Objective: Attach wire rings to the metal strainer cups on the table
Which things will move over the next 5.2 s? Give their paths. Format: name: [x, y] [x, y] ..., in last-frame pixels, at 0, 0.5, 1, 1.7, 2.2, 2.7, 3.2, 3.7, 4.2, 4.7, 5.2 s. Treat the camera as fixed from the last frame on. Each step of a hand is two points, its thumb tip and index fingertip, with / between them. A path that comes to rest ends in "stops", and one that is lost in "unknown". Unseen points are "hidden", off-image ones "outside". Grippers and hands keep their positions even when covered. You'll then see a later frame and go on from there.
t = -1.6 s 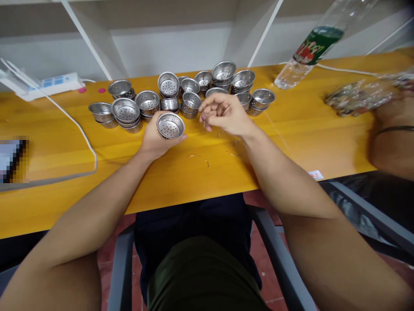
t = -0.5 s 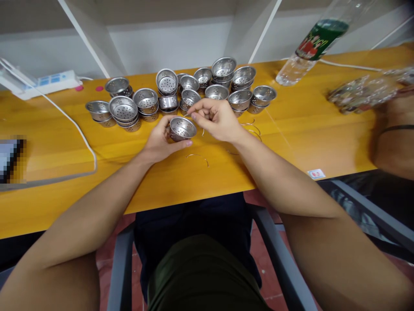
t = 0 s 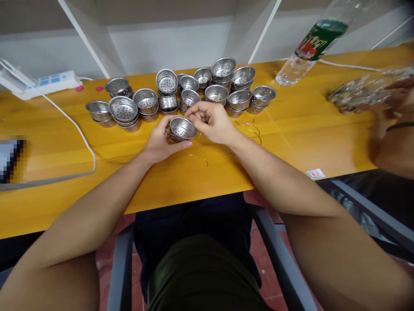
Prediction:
perforated metal strainer cup: [182, 130] [178, 130] [177, 132] [177, 131] [172, 126] [176, 129] [194, 119] [192, 119] [198, 114] stops
thin curved wire ring: [197, 126] [187, 128] [183, 132] [181, 132] [180, 124] [183, 129] hidden hidden hidden hidden hidden
left hand: [191, 148]/[181, 121] [191, 140]/[181, 127] [190, 146]/[181, 127] [190, 145]/[180, 126] [186, 137]/[173, 119] [188, 142]/[178, 121] [185, 141]/[182, 130] [187, 143]/[185, 134] [186, 144]/[188, 136] [182, 138]/[183, 133] [183, 138]/[183, 134]
right hand: [186, 123]/[185, 120] [180, 126]/[183, 127] [181, 139]/[187, 131] [181, 141]/[186, 131] [189, 131]/[182, 127] [191, 138]/[182, 135] [198, 127]/[199, 124] [190, 130]/[193, 126] [191, 131]/[192, 129] [205, 154]/[205, 158] [212, 105]/[213, 103]

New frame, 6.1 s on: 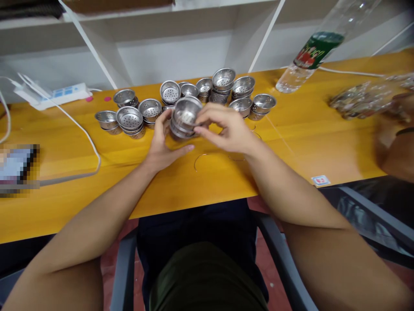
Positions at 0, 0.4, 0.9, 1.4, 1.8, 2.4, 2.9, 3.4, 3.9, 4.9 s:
perforated metal strainer cup: [187, 112] [183, 123] [198, 123] [180, 150] stops
perforated metal strainer cup: [183, 125] [180, 136] [166, 124] [165, 117] [191, 130] [193, 130] [193, 130] [188, 129] [190, 138] [218, 129]
perforated metal strainer cup: [180, 134] [177, 144] [164, 135] [163, 129] [179, 136] [181, 134] [182, 134] [178, 136] [181, 142] [167, 126]
left hand: [194, 148]/[175, 116] [196, 151]/[185, 132] [180, 136]/[167, 119] [175, 135]/[158, 113] [195, 153]/[183, 121] [197, 152]/[186, 120] [198, 151]/[188, 121] [190, 149]/[183, 121] [194, 153]/[184, 136] [181, 137]/[163, 114]
right hand: [191, 129]/[193, 128] [191, 136]/[199, 136] [201, 135]/[212, 130] [185, 153]/[190, 146] [186, 148]/[181, 120] [191, 146]/[186, 120] [192, 147]/[186, 121] [183, 139]/[179, 118] [183, 138]/[178, 130] [211, 137]/[211, 124]

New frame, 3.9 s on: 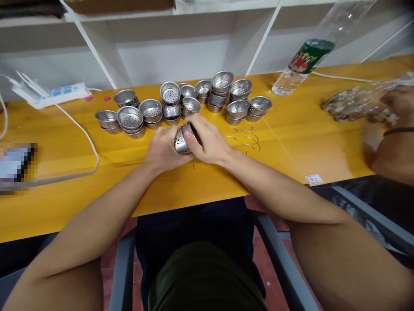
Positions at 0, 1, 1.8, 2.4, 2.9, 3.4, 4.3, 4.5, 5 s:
perforated metal strainer cup: [191, 137] [218, 130] [216, 131] stops
perforated metal strainer cup: [182, 142] [167, 126] [171, 122] [172, 123] [174, 123] [172, 125] [173, 129] stops
thin curved wire ring: [195, 162] [195, 162] [195, 162] [195, 162] [197, 158] [202, 152] [205, 121] [211, 114] [203, 117]
left hand: [194, 153]/[184, 136] [181, 137]/[163, 115] [179, 134]/[166, 116] [180, 136]/[167, 117] [181, 137]/[169, 117] [181, 137]/[167, 117] [184, 140]/[172, 121] stops
right hand: [184, 138]/[179, 130] [210, 138]/[210, 126] [203, 129]/[209, 121] [204, 138]/[205, 133] [204, 157]/[202, 159] [204, 160]/[208, 157] [199, 111]/[201, 124] [203, 106]/[206, 123] [198, 118]/[195, 118]

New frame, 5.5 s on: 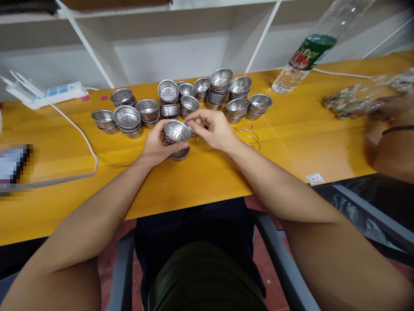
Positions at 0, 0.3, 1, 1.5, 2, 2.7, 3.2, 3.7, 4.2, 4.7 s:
perforated metal strainer cup: [177, 133] [177, 133] [178, 134] [180, 135] [175, 137] [176, 135] [176, 134] [171, 130] [179, 126] [210, 112]
thin curved wire ring: [191, 124] [191, 123] [189, 126] [185, 134] [182, 135] [179, 138] [179, 138] [179, 132] hidden hidden
left hand: [188, 149]/[177, 124] [189, 148]/[177, 124] [191, 149]/[178, 124] [196, 154]/[180, 122] [192, 145]/[181, 130] [193, 148]/[179, 127] [194, 147]/[178, 125] [190, 144]/[170, 118] [186, 145]/[172, 117] [178, 133]/[173, 120]
right hand: [185, 126]/[183, 123] [185, 127]/[182, 126] [184, 128]/[182, 127] [184, 131]/[182, 126] [184, 141]/[184, 137] [180, 146]/[188, 138] [181, 142]/[185, 137] [187, 139]/[179, 132] [189, 135]/[186, 130] [214, 116]/[213, 115]

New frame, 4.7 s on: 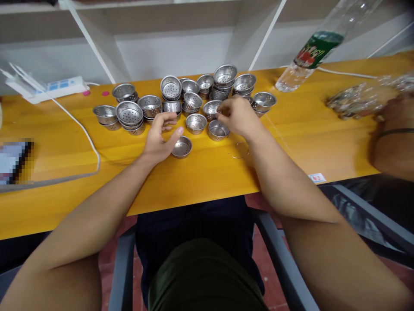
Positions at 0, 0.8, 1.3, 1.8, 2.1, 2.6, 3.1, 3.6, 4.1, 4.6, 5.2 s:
perforated metal strainer cup: [182, 147] [180, 145] [177, 131] [176, 130] [175, 128] [176, 128] [176, 128] [173, 122] [172, 122] [173, 123] [177, 128]
thin curved wire ring: hidden hidden hidden hidden hidden hidden hidden hidden hidden [222, 131] [213, 118]
left hand: [181, 130]/[175, 116] [184, 160]/[180, 140] [181, 145]/[177, 122] [182, 143]/[175, 121] [179, 141]/[172, 118] [179, 141]/[173, 119] [179, 141]/[174, 119] [180, 137]/[166, 114] [180, 135]/[168, 113] [183, 137]/[169, 114] [187, 143]/[177, 120]
right hand: [217, 114]/[215, 112] [232, 114]/[224, 118] [231, 130]/[229, 135] [226, 130]/[226, 126] [226, 131]/[229, 131] [228, 134]/[231, 137] [232, 138]/[233, 141] [230, 135]/[232, 139] [225, 141]/[225, 143] [222, 135]/[225, 138] [204, 109]/[206, 119]

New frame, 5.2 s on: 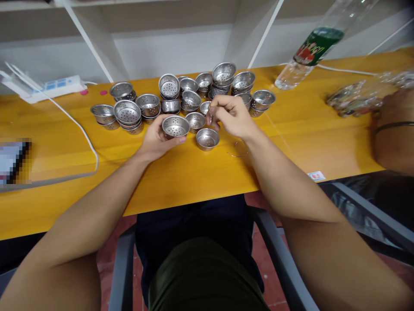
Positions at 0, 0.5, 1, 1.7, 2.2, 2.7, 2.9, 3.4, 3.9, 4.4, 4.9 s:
perforated metal strainer cup: [175, 127] [181, 133] [182, 133] [183, 133] [183, 134] [180, 135] [178, 134] [174, 132] [173, 131] [176, 132] [175, 133]
thin curved wire ring: [212, 117] [195, 126] [196, 130] [195, 127] [195, 128] [190, 128] [187, 128] [186, 131] [184, 130] [186, 127] [179, 133]
left hand: [185, 142]/[176, 119] [192, 149]/[180, 124] [193, 149]/[182, 125] [193, 151]/[183, 125] [194, 151]/[183, 123] [195, 147]/[182, 124] [192, 142]/[182, 126] [187, 136]/[178, 127] [185, 132]/[177, 125] [189, 137]/[180, 126] [191, 144]/[181, 128]
right hand: [203, 107]/[204, 118] [186, 127]/[201, 131] [182, 128]/[201, 134] [188, 127]/[203, 134] [188, 126]/[201, 133] [181, 125]/[198, 135] [178, 124]/[196, 131] [189, 144]/[187, 138] [184, 137]/[185, 135] [186, 128]/[181, 128] [188, 138]/[176, 142]

